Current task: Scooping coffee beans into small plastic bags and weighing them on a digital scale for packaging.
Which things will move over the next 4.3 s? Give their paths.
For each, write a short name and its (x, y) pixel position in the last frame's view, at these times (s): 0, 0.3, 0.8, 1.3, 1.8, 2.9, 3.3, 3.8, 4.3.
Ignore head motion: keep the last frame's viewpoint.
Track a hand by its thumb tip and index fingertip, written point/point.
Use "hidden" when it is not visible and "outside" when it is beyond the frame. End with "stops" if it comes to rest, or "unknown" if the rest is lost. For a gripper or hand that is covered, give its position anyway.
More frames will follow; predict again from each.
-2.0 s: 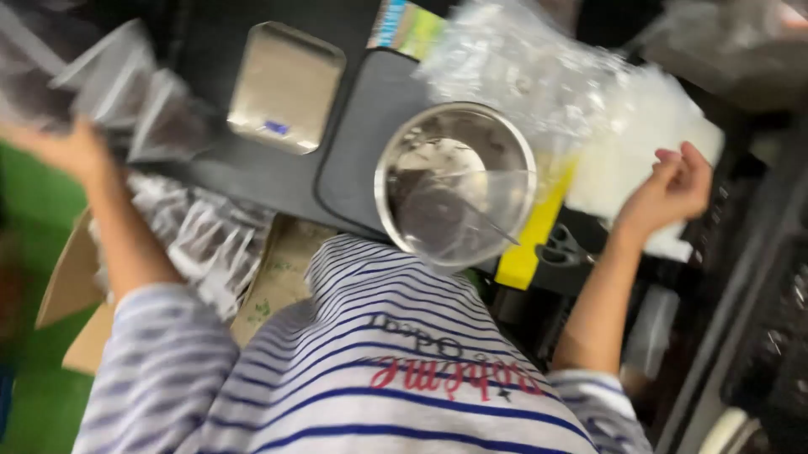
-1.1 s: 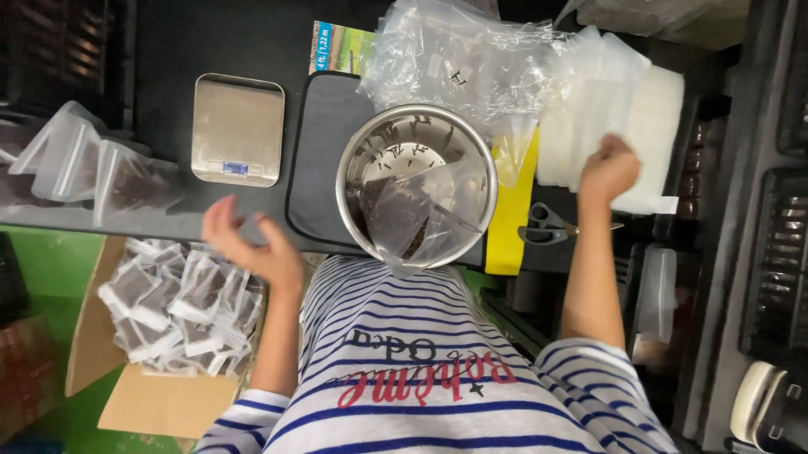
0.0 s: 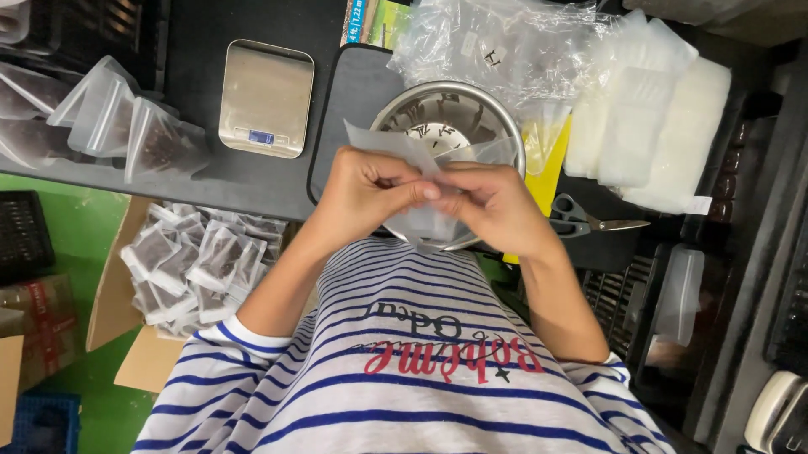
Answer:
translucent zip pouch: (398, 158) (429, 125) (394, 140) (405, 111) (403, 118) (443, 128) (456, 145) (433, 164) (356, 185)
left hand: (439, 192)/(423, 195) (464, 194)/(441, 183) (437, 159)/(412, 184) (423, 153)/(398, 175) (491, 209)/(460, 213) (365, 95)/(360, 84) (372, 130)/(362, 128) (456, 216)/(467, 126) (372, 188)/(366, 142)
right hand: (422, 195)/(420, 189) (463, 152)/(455, 170) (454, 151)/(471, 181) (450, 165)/(444, 173) (468, 188)/(472, 179) (467, 188)/(484, 158) (491, 203)/(509, 148) (481, 196)/(494, 168) (478, 168)/(481, 168)

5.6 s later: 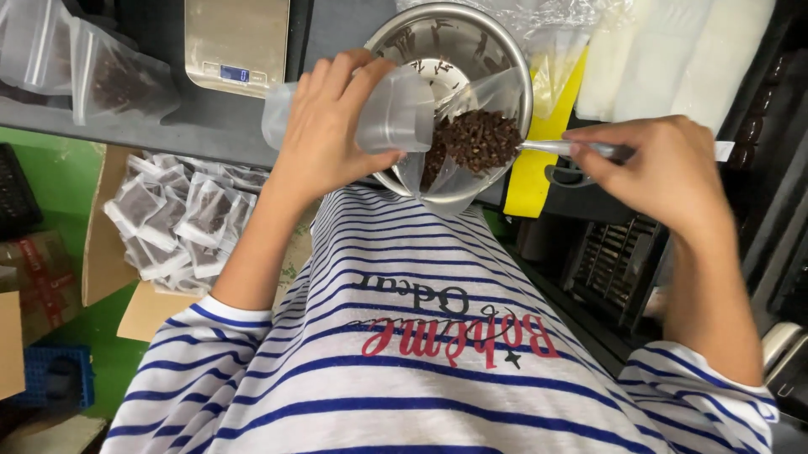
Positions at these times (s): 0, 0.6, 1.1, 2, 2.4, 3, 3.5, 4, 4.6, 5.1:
translucent zip pouch: (372, 111) (433, 82) (363, 69) (373, 91) (376, 99) (419, 85) (374, 70) (354, 78) (376, 78) (389, 96)
metal spoon: (530, 145) (545, 59) (447, 95) (510, 139) (529, 141) (501, 80) (465, 119) (461, 155) (506, 138) (562, 126)
left hand: (401, 154)/(389, 64) (446, 130)/(411, 22) (402, 115)/(335, 22) (399, 141)/(350, 41) (395, 148)/(381, 54) (444, 124)/(415, 28) (407, 97)/(345, 15) (387, 113)/(328, 38) (401, 124)/(355, 22) (407, 136)/(403, 45)
right hand: (579, 150)/(571, 139) (609, 181)/(592, 189) (460, 130)/(457, 126) (544, 133)/(533, 132) (575, 136)/(565, 132) (565, 70)/(577, 116) (511, 150)/(503, 147) (481, 155)/(493, 174) (555, 139)/(533, 132) (625, 131)/(612, 111)

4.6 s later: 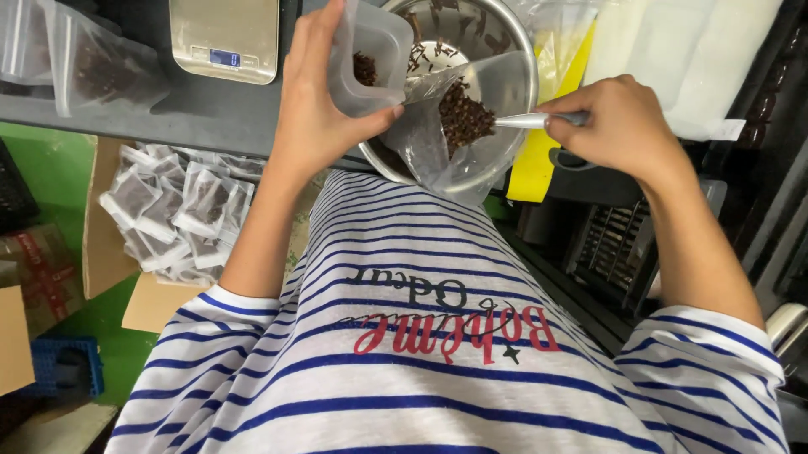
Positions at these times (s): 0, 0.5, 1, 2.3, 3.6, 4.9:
translucent zip pouch: (370, 61) (384, 80) (431, 69) outside (364, 51) (391, 48)
metal spoon: (508, 121) (566, 108) (512, 52) (617, 127) (463, 109) (621, 121)
left hand: (397, 109)/outside (404, 122)/(397, 23) (455, 109)/(415, 6) outside (401, 115)/outside (398, 100)/outside
right hand: (559, 121)/(535, 114) (633, 112)/(620, 91) (606, 6)/(637, 68) (652, 215)/(647, 185) (490, 159)/(476, 128) (741, 155)/(696, 143)

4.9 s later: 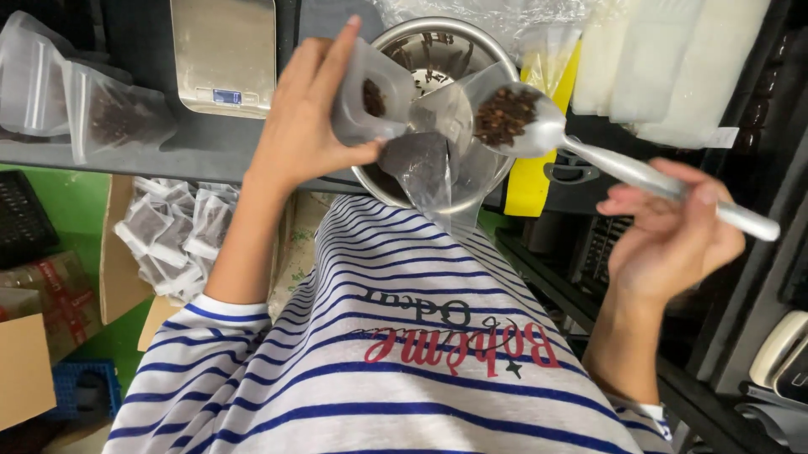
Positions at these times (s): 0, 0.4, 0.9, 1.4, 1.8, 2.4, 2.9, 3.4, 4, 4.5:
translucent zip pouch: (370, 96) (260, 42) (201, 33) (201, 33) (200, 32) (373, 124) (381, 122) (385, 117) (229, 42) (191, 26)
metal spoon: (593, 154) (574, 165) (522, 192) (521, 178) (561, 183) (503, 160) (486, 172) (548, 149) (544, 182) (540, 177)
left hand: (380, 141)/(354, 23) (296, 70)/outside (222, 43)/(81, 27) (222, 51)/(90, 29) (242, 36)/(120, 8) (405, 168)/(387, 53) (403, 167)/(411, 46) (409, 168)/(378, 33) (261, 69)/outside (200, 45)/(65, 52)
right hand: (707, 188)/(667, 174) (611, 244)/(604, 203) (569, 212)/(549, 197) (568, 200)/(542, 221) (625, 219)/(604, 191) (546, 159)/(512, 145) (527, 194)/(507, 171) (648, 183)/(607, 161) (582, 259)/(573, 224) (592, 224)/(575, 196)

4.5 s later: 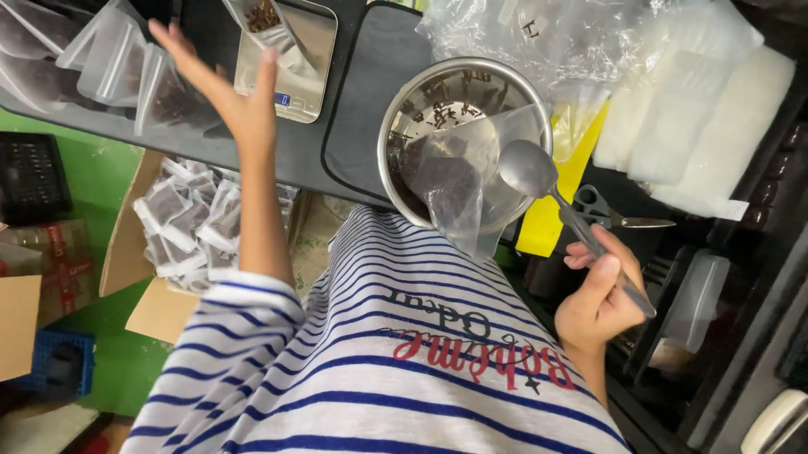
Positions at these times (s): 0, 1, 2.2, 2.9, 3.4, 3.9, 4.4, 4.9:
translucent zip pouch: (271, 29) (271, 29) (393, 166) (379, 179) (354, 202) (245, 196) (151, 82) (116, 75)
metal spoon: (566, 209) (572, 162) hidden hidden hidden hidden (464, 180) (464, 180)
clear plastic supply bag of beans: (467, 179) (478, 184) (483, 189) stops
left hand: (271, 46)/(154, 33) (494, 193)/(494, 145) (410, 213)/(398, 99) (391, 183)/(383, 166) (375, 198)/(376, 202) (273, 218)/(259, 207) (186, 143)/(132, 146) (218, 176)/(171, 159)
right hand: (611, 258)/(596, 231) (607, 177)/(592, 162) (442, 202)/(488, 99) (407, 175)/(409, 176) (381, 197)/(382, 200) (335, 205)/(328, 140) (618, 130)/(613, 122) (644, 165)/(638, 165)

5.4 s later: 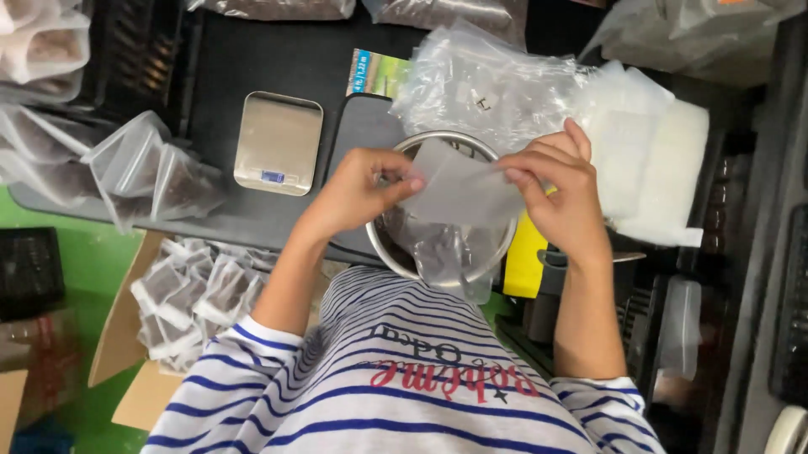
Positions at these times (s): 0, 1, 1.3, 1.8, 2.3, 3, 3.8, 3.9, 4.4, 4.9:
translucent zip pouch: (461, 189) (391, 203) (376, 178) (363, 151) (400, 161) (414, 178) (419, 186) (422, 185) (432, 201) (367, 207)
left hand: (422, 190)/(422, 183) (433, 229)/(420, 233) (423, 216)/(411, 229) (410, 208)/(399, 221) (453, 253)/(446, 235) (353, 148)/(337, 132) (361, 158)/(358, 165) (364, 157)/(362, 165) (436, 265)/(458, 166) (372, 196)/(361, 162)
right hand: (507, 166)/(497, 169) (431, 234)/(418, 240) (439, 212)/(446, 233) (431, 214)/(422, 214) (454, 223)/(454, 183) (440, 230)/(466, 183) (439, 235)/(465, 190) (438, 235)/(465, 187) (444, 246)/(455, 196) (451, 263)/(454, 265)

